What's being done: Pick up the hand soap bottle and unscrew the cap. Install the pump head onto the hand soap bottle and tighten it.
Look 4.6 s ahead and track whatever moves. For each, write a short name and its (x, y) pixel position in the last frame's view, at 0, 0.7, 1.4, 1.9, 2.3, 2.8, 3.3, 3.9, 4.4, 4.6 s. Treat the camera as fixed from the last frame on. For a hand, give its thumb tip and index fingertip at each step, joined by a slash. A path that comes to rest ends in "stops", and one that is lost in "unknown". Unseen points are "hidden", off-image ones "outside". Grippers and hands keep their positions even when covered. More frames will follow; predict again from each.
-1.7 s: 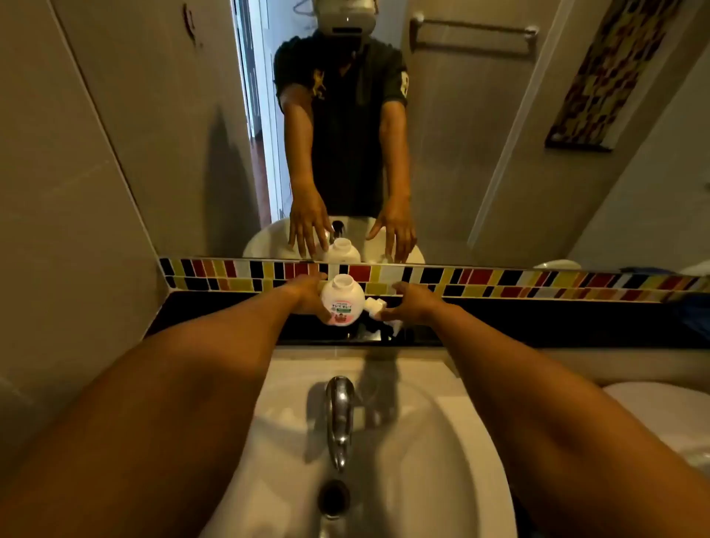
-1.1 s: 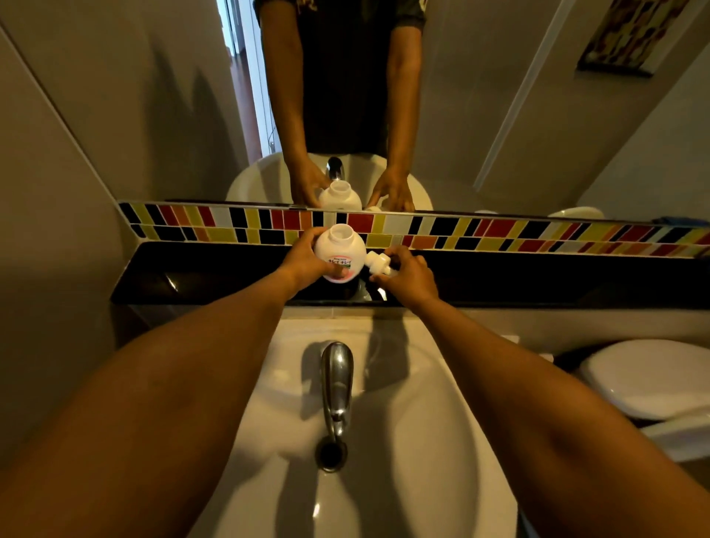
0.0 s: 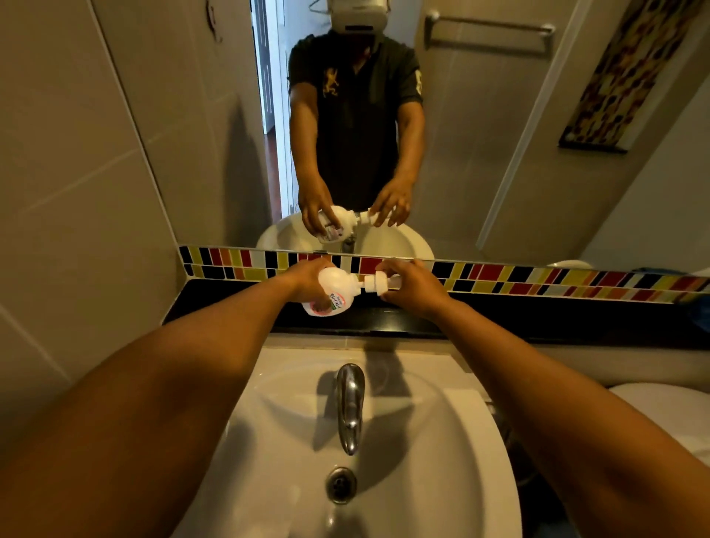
white hand soap bottle: (332, 292) (343, 296) (354, 290) (355, 292) (360, 295) (363, 291) (363, 287) stops
white pump head: (378, 283) (378, 281) (391, 253) (393, 250) (397, 254) (393, 256) (394, 251) (392, 244) stops
left hand: (328, 310)/(333, 271) (342, 312)/(347, 276) (355, 300)/(360, 276) (354, 300)/(358, 283) (359, 303)/(362, 284) (363, 299)/(367, 279) (366, 294)/(367, 275) stops
right hand: (379, 297)/(375, 270) (375, 298)/(369, 267) (376, 265)/(383, 255) (380, 269)/(382, 257) (378, 254)/(386, 269) (378, 249)/(384, 270) (380, 248)/(382, 260) (382, 263)/(378, 260) (381, 261)/(379, 261) (378, 253)/(378, 262)

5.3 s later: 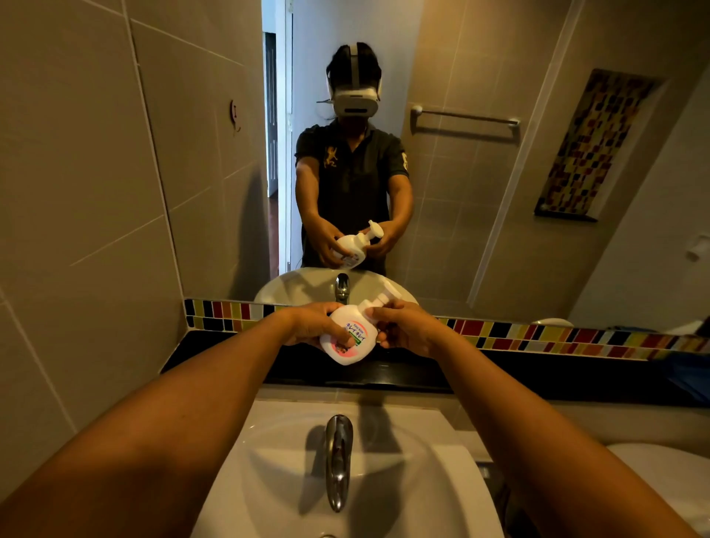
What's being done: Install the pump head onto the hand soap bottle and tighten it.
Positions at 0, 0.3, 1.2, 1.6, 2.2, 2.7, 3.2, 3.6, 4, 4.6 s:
white hand soap bottle: (349, 334) (348, 335) (350, 335) (363, 332) (376, 333) (369, 336) (358, 345) (355, 340) (360, 344) (364, 337)
white pump head: (380, 300) (379, 301) (382, 301) (396, 292) (406, 294) (400, 295) (384, 310) (384, 309) (385, 305) (388, 303)
left hand: (351, 343)/(354, 322) (349, 343)/(352, 323) (352, 343)/(354, 322) (362, 333)/(364, 324) (382, 340)/(377, 315) (372, 341)/(371, 325) (360, 352)/(358, 335) (359, 352)/(352, 319) (358, 347)/(360, 335) (369, 349)/(365, 321)
right hand: (366, 312)/(365, 316) (368, 315)/(366, 314) (368, 313)/(366, 316) (374, 297)/(374, 306) (377, 299)/(384, 306) (384, 298)/(385, 306) (389, 293)/(392, 311) (384, 292)/(396, 311) (394, 296)/(384, 299) (393, 291)/(394, 298)

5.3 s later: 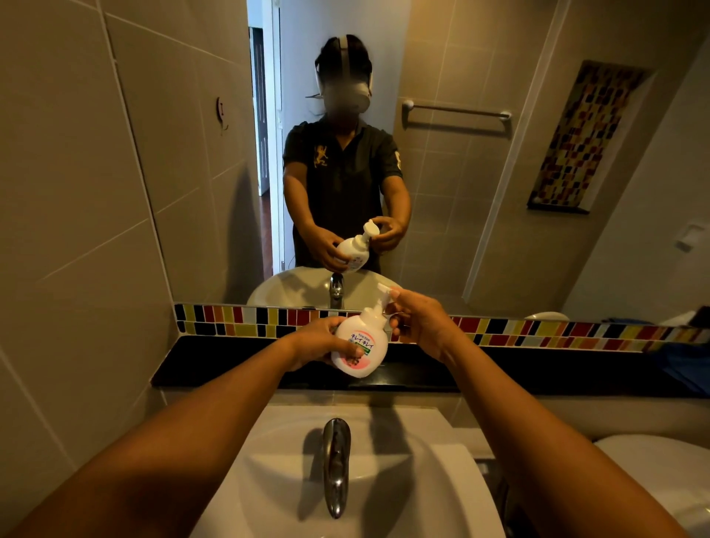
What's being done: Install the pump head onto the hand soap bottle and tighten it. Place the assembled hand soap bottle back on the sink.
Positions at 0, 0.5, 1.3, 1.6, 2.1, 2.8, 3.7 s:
white hand soap bottle: (361, 345) (361, 343) (349, 343) stops
white pump head: (380, 303) (380, 301) (365, 304) (357, 312) (349, 316) stops
left hand: (360, 352)/(360, 332) (364, 352)/(360, 326) (349, 349)/(344, 330) (343, 356)/(341, 333) stops
right hand: (390, 292)/(381, 302) (387, 290)/(380, 296) (356, 360)/(357, 339) (355, 357)/(356, 334) (352, 354)/(355, 330) (355, 300)/(346, 300) (363, 351)/(365, 331)

